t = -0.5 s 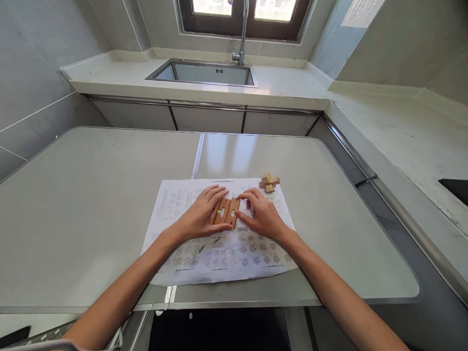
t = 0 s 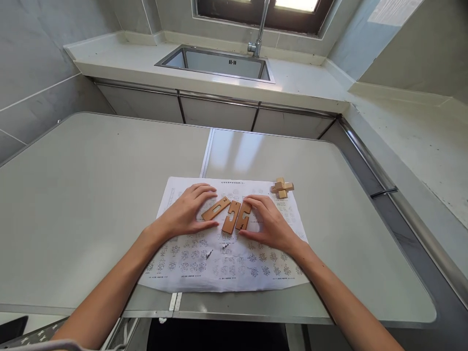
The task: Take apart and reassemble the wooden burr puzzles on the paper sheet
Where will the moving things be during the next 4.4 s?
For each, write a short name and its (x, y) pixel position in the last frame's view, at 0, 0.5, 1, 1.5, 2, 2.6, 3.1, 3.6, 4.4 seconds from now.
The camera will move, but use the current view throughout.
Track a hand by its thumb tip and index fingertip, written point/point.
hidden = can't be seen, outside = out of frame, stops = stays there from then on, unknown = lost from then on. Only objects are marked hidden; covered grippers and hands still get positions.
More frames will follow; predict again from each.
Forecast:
flat wooden puzzle piece with a closed slot: (216, 209) (217, 199) (226, 199) (236, 205) (237, 207) (226, 199) (228, 200) (232, 201) (233, 205)
flat wooden puzzle piece with a side notch: (244, 216) (252, 206) (256, 213) (246, 215) (245, 215) (237, 212) stops
left hand: (218, 224)/(221, 198) (212, 201)/(212, 204) (221, 201)/(224, 207) (232, 222)/(237, 212) (229, 223)/(239, 210) (218, 211)/(224, 204) (223, 216)/(228, 203) (224, 220)/(231, 204) (226, 221)/(233, 207)
right hand: (241, 231)/(242, 201) (255, 216)/(252, 191) (256, 210)/(249, 220) (245, 219)/(245, 230) (243, 219)/(251, 232) (240, 222)/(246, 235) (242, 222)/(246, 235) (240, 223)/(243, 235) (240, 221)/(240, 233)

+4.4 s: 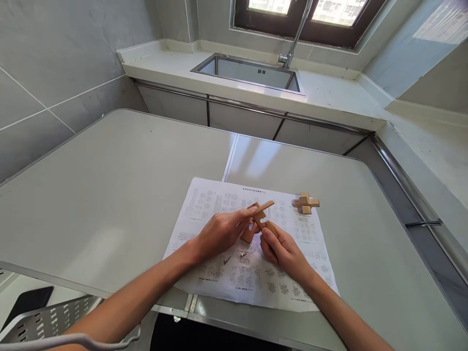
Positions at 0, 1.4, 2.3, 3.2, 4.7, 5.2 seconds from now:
flat wooden puzzle piece with a closed slot: (259, 211) (263, 213) (248, 199) (259, 212) (263, 226) (267, 221)
reddish wooden puzzle piece with a C-shaped notch: (250, 230) (250, 230) (250, 230) (283, 213) (275, 228) (279, 224)
flat wooden puzzle piece with a side notch: (260, 218) (259, 214) (250, 205) (255, 218) (267, 236) (271, 227)
left hand: (249, 226)/(259, 213) (251, 227)/(259, 217) (246, 206)/(246, 200) (246, 220)/(255, 213) (264, 266)/(266, 217) (260, 244)/(258, 210)
right hand: (264, 229)/(261, 240) (262, 229)/(258, 236) (246, 243)/(254, 213) (297, 215)/(275, 207) (281, 232)/(258, 217) (289, 220)/(256, 220)

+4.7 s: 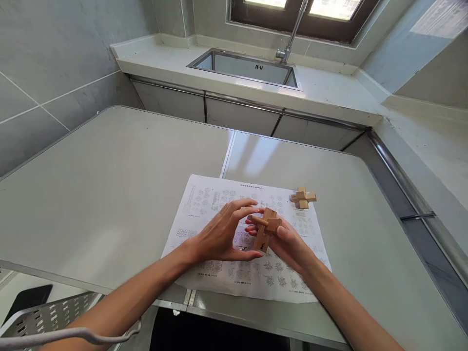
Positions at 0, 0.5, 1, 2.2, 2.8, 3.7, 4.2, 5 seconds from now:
flat wooden puzzle piece with a closed slot: (260, 221) (264, 217) (288, 201) stops
reddish wooden puzzle piece with a C-shaped notch: (272, 223) (276, 219) (291, 202) stops
flat wooden puzzle piece with a side notch: (265, 231) (269, 222) (289, 202) stops
left hand: (261, 260)/(263, 212) (258, 239)/(255, 205) (248, 222)/(251, 201) (213, 185)/(214, 185) (165, 238)/(169, 231) (171, 256)/(176, 245) stops
right hand: (278, 227)/(256, 213) (286, 215)/(254, 215) (291, 202)/(273, 202) (265, 219)/(262, 220) (261, 276)/(259, 270) (277, 293)/(272, 282) (276, 295)/(271, 283) (275, 297)/(270, 283)

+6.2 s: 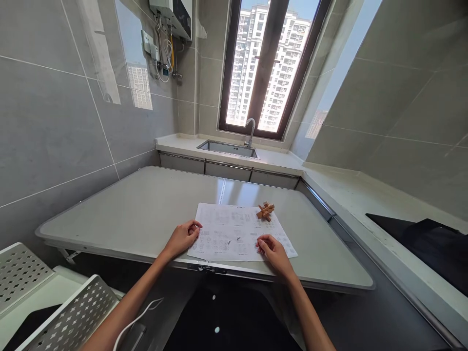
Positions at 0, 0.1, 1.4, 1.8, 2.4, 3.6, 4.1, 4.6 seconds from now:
light wooden block burr puzzle: (268, 207) (268, 207) hidden (271, 194) (241, 241) (235, 249) (234, 248) (234, 245)
left hand: (200, 229)/(202, 230) (200, 229)/(202, 230) (200, 231)/(202, 232) (201, 230)/(202, 232) (241, 257)/(242, 232) (239, 262)/(239, 240) (240, 260)/(239, 241) (239, 258)/(240, 237)

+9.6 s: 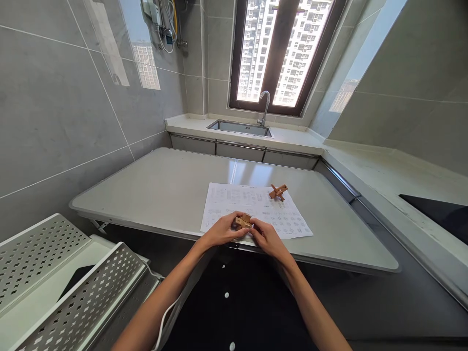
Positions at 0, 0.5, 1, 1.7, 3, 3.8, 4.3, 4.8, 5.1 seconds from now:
left hand: (249, 230)/(249, 221) (249, 232)/(249, 220) (247, 231)/(248, 216) (248, 222)/(245, 221) (247, 223)/(245, 219) (250, 233)/(248, 221) (250, 237)/(251, 215) stops

